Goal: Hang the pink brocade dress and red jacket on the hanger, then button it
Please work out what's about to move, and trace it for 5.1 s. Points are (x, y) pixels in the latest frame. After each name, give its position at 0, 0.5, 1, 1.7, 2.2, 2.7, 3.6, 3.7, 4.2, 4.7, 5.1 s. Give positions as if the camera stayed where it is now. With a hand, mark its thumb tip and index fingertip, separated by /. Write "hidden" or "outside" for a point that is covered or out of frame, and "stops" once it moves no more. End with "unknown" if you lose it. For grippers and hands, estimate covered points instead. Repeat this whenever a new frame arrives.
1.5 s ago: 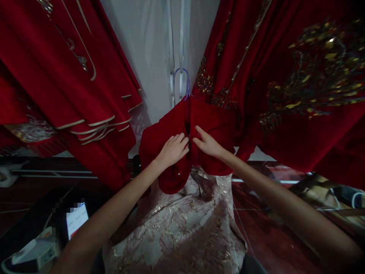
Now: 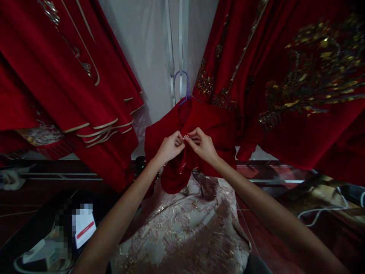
left hand: (184, 145)/(184, 141) (186, 144)/(186, 144) (187, 144)/(187, 146) (182, 147)/(187, 145) (178, 152)/(178, 148) (170, 156)/(167, 151) (169, 154)/(169, 152) (169, 154)/(169, 152) (182, 171)/(179, 168) stops
right hand: (187, 139)/(190, 138) (189, 141)/(189, 137) (190, 143)/(190, 136) (199, 162)/(197, 148) (188, 159)/(187, 149) (175, 155)/(172, 152) (172, 152)/(169, 151) (173, 152)/(170, 149) (201, 165)/(197, 163) (189, 170)/(191, 166) (189, 169)/(190, 168)

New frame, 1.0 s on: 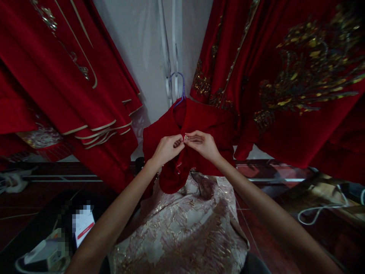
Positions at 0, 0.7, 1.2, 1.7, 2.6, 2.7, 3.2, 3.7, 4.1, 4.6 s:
left hand: (183, 144)/(184, 146) (179, 147)/(184, 145) (176, 152)/(176, 148) (167, 156)/(165, 152) (167, 154)/(166, 152) (167, 154)/(167, 153) (180, 171)/(177, 168) (178, 170)/(177, 170) (178, 172)/(177, 170) (181, 173)/(180, 171)
right hand: (186, 143)/(186, 137) (196, 162)/(194, 148) (183, 159)/(183, 149) (172, 155)/(170, 152) (170, 152)/(167, 151) (170, 152)/(167, 149) (199, 165)/(195, 163) (187, 170)/(189, 166) (187, 169)/(187, 168) (185, 169)/(185, 168)

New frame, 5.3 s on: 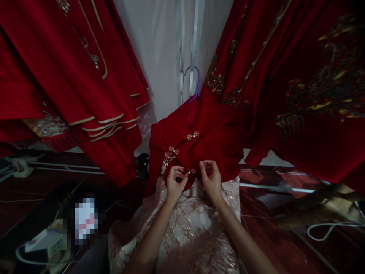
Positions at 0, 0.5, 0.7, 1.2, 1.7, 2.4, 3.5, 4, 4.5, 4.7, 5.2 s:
pink brocade dress: (192, 219) (192, 219) (192, 219) (192, 219) (192, 219) (192, 219) (192, 219) (192, 219) (192, 219) (192, 219) (191, 197)
red jacket with flower clasps: (196, 142) (195, 142) (195, 141) (195, 142) (196, 141) (197, 142) (196, 144) (190, 119) (191, 121) (189, 125) (156, 163)
left hand: (187, 174)/(183, 169) (188, 174)/(188, 171) (189, 175)/(188, 171) (188, 175)/(187, 174) (173, 154)/(174, 152) (192, 140)/(191, 136) (191, 136)/(190, 136) unknown
right hand: (202, 164)/(203, 163) (192, 171)/(193, 165) (193, 173)/(193, 166) (192, 174)/(192, 170) (195, 176)/(196, 176) (196, 178)/(197, 179) (191, 126)/(191, 121) (223, 109)/(230, 109) unknown

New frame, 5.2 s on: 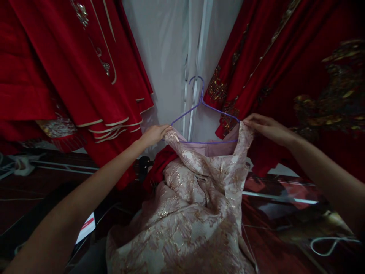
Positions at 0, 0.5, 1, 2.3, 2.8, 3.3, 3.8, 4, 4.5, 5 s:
pink brocade dress: (195, 204) (193, 209) (201, 212) (199, 210) stops
left hand: (170, 130)/(169, 132) (157, 155)/(155, 155) (202, 155)/(200, 156) (165, 137)/(165, 139) (155, 140)/(156, 143) (167, 126)/(170, 129) (153, 140)/(154, 144) (152, 142)/(152, 148) (157, 136)/(158, 140) (167, 127)/(166, 135)
right hand: (244, 122)/(243, 125) (261, 145)/(261, 145) (260, 131)/(254, 130) (241, 118)/(241, 122) (240, 117)/(242, 121) (241, 118)/(244, 121) stops

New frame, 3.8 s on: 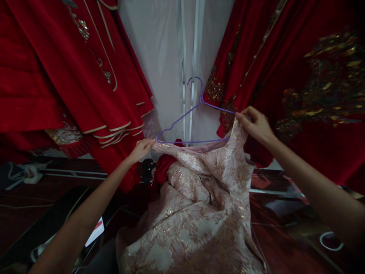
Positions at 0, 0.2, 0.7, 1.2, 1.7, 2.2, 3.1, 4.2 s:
pink brocade dress: (201, 205) (201, 206) (201, 204) (197, 204) (199, 198) (201, 198) (207, 204) (201, 209)
red jacket with flower clasps: (163, 169) (163, 169) (163, 169) (163, 169) (163, 165) (162, 165) (171, 150) (162, 156)
left hand: (154, 142)/(156, 145) (154, 144)/(154, 149) (158, 137)/(160, 141) (167, 128)/(167, 136) (169, 147)/(171, 145) (171, 160)/(171, 158) (183, 111)/(182, 116) (180, 112)/(180, 117)
right hand: (237, 115)/(241, 118) (237, 115)/(241, 118) (239, 114)/(243, 117) (238, 115)/(242, 117) (238, 115)/(241, 118) (238, 114)/(241, 118) (232, 113)/(240, 120) (198, 131)/(195, 132)

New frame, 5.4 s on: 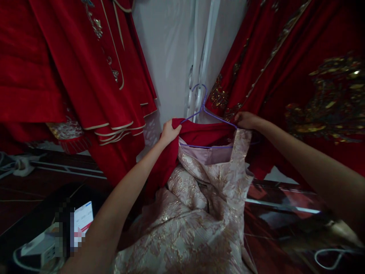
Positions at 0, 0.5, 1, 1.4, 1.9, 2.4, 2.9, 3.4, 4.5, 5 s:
red jacket with flower clasps: (181, 137) (201, 137) (203, 133) (201, 141) (204, 148) (203, 148) (203, 148) (203, 149) (202, 144) (205, 145)
left hand: (180, 125)/(181, 124) (178, 129)/(179, 127) (170, 133)/(172, 127) (198, 148)/(198, 144) (201, 152)/(197, 145) (201, 155)/(202, 150) (206, 153)/(205, 152) (205, 154)/(205, 153) (204, 163)/(201, 157) (212, 163)/(210, 154)

